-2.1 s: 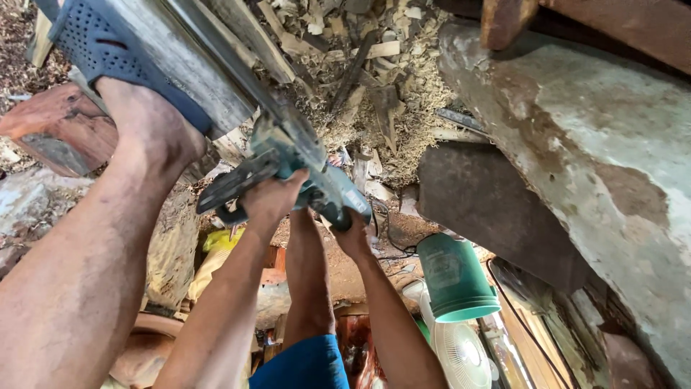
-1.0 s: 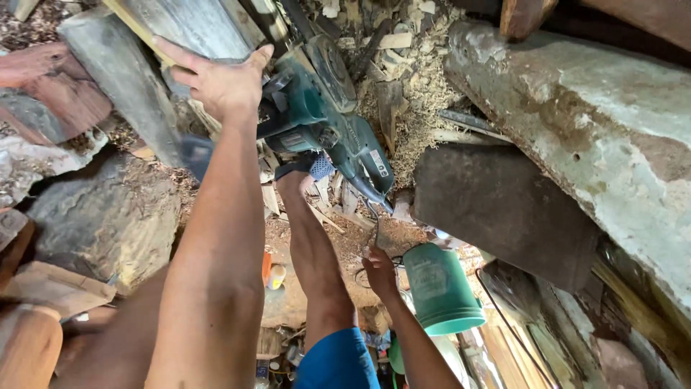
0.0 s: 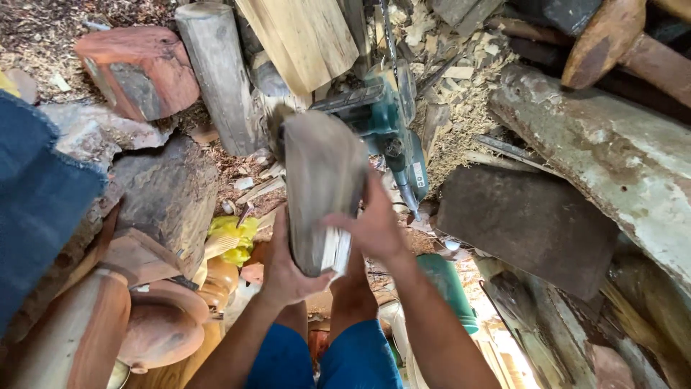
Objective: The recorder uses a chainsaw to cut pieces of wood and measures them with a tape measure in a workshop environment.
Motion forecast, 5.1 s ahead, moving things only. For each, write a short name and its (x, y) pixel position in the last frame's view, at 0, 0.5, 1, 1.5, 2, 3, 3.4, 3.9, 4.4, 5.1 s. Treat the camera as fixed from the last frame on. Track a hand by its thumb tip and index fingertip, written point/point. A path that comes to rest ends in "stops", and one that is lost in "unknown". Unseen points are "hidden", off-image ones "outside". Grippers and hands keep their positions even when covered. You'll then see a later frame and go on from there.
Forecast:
gray split log piece: (322, 189) (293, 210) (293, 213) (282, 208) (294, 206) (286, 162) (249, 123) (258, 138) (257, 137) (279, 56)
left hand: (335, 269)/(286, 198) (271, 241)/(253, 180) (304, 237)/(269, 190) (292, 236)/(256, 195) (285, 261)/(272, 189) (254, 151)/(284, 148) (243, 113)/(271, 112) (260, 126)/(284, 126) (257, 125)/(284, 123) (276, 58)/(274, 58)
right hand: (324, 212)/(351, 160) (286, 258)/(325, 201) (298, 252)/(323, 206) (291, 252)/(310, 202) (300, 249)/(321, 190) (328, 133)/(321, 128) (310, 180)/(325, 140) (295, 180)/(318, 156) (302, 196)/(321, 153) (310, 147)/(357, 84)

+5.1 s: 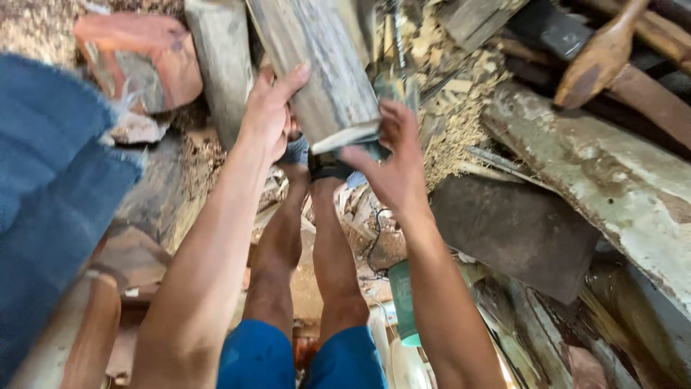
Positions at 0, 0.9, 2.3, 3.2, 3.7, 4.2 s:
teal electric chainsaw: (395, 95) (395, 95) (368, 192) (350, 152) stops
gray split log piece: (313, 67) (335, 7) (378, 53) stops
left hand: (306, 68)/(296, 67) outside (413, 217)/(382, 213) (382, 183)/(344, 188) (382, 185)/(342, 192) (384, 180)/(336, 165)
right hand: (336, 157)/(383, 99) (319, 105)/(370, 53) (383, 254)/(391, 241) (369, 229)/(377, 214) (366, 230)/(376, 221) (371, 231)/(377, 222)

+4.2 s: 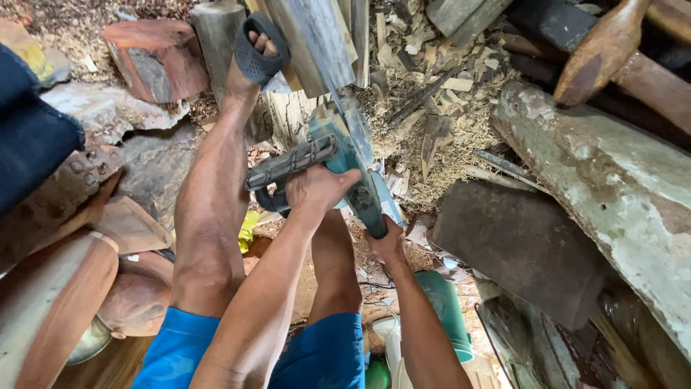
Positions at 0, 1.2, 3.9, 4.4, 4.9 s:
teal electric chainsaw: (340, 149) (405, 140) (384, 163) stops
left hand: (360, 174)/(320, 159) (422, 157)/(390, 149) unknown
right hand: (364, 231)/(372, 223) (397, 246)/(416, 238) (413, 348)/(411, 336) unknown

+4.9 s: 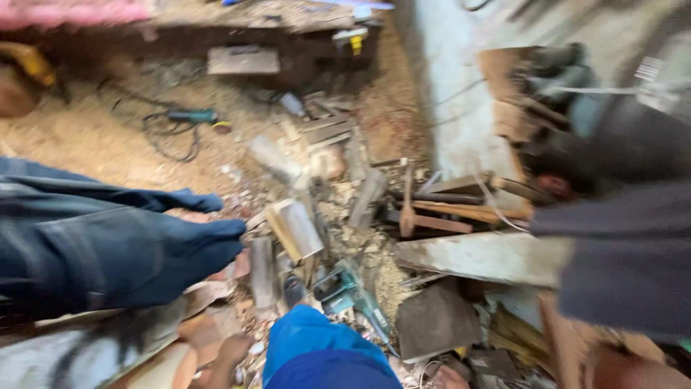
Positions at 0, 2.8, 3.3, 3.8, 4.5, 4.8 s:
gray split log piece: (295, 229) (299, 217) (289, 210) (287, 208) (312, 222) (303, 213)
white measuring tape strip: (356, 4) hidden hidden hidden (356, 123) (315, 113)
left hand: (257, 336)/(253, 340) (305, 211)/(286, 227) (300, 210)/(280, 212) (307, 217)/(283, 212) (299, 240)/(309, 247) (293, 210)/(294, 221)

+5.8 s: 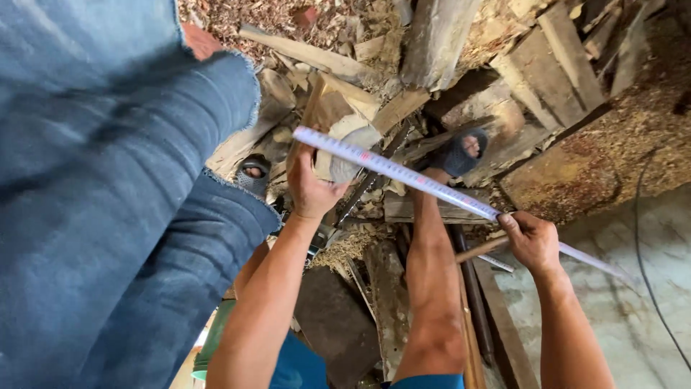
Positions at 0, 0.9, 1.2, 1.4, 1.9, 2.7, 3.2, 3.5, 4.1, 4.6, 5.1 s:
gray split log piece: (343, 149) (315, 123) (340, 115) (347, 115) (345, 107) (343, 105) (343, 105) (331, 102) (330, 139) (331, 149) (341, 173)
white measuring tape strip: (464, 202) (478, 191) (476, 209) (483, 214) (474, 217) (472, 211) (478, 215) (478, 208) (486, 168) (454, 212) (378, 255)
left hand: (355, 166)/(315, 136) (334, 143)/(277, 114) (343, 138)/(301, 111) (353, 136)/(311, 107) (350, 135)/(308, 105) (344, 136)/(309, 103) (346, 135)/(310, 102) (336, 126)/(293, 93) (326, 186)/(345, 191) (339, 200)/(331, 174) (281, 148)/(316, 123)
right hand: (503, 217)/(509, 226) (538, 239)/(554, 269) (529, 249)/(547, 277) (524, 247)/(544, 274) (517, 247)/(534, 274) (512, 239)/(533, 266) (512, 238)/(532, 265) (517, 236)/(535, 259) (510, 219)/(514, 232) (466, 234)/(472, 242) (397, 287)/(402, 286)

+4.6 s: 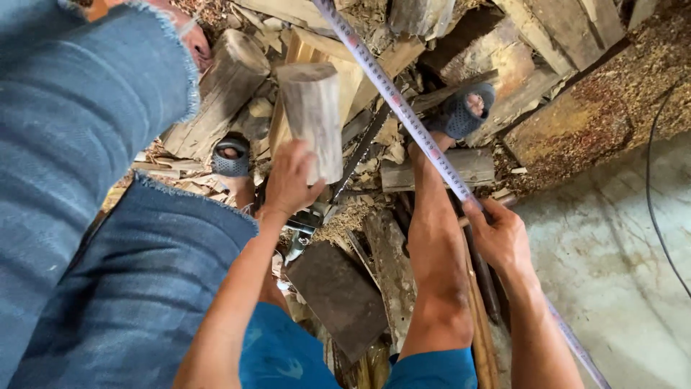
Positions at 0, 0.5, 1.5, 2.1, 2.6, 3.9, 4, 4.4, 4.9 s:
gray split log piece: (311, 121) (321, 155) (309, 124) (317, 282) (300, 307) (297, 209) (299, 204) (323, 172) (328, 169)
white measuring tape strip: (453, 182) (372, 242) (218, 217) (297, 253) (247, 312) (246, 299) (236, 295) (227, 207) (282, 213)
left hand: (326, 178)/(314, 150) (241, 134)/(284, 96) (204, 234)/(200, 240) (305, 293)/(319, 248) (280, 345)/(304, 274) (285, 184)/(291, 181) (279, 177)/(276, 180) (218, 215)/(208, 203) (272, 214)/(251, 213)
right hand: (468, 206)/(475, 213) (396, 275)/(401, 272) (305, 179)/(348, 132) (290, 293)/(315, 257) (293, 289)/(315, 243) (332, 212)/(301, 209) (328, 210)/(301, 205) (349, 179)/(318, 172) (358, 177)/(330, 173)

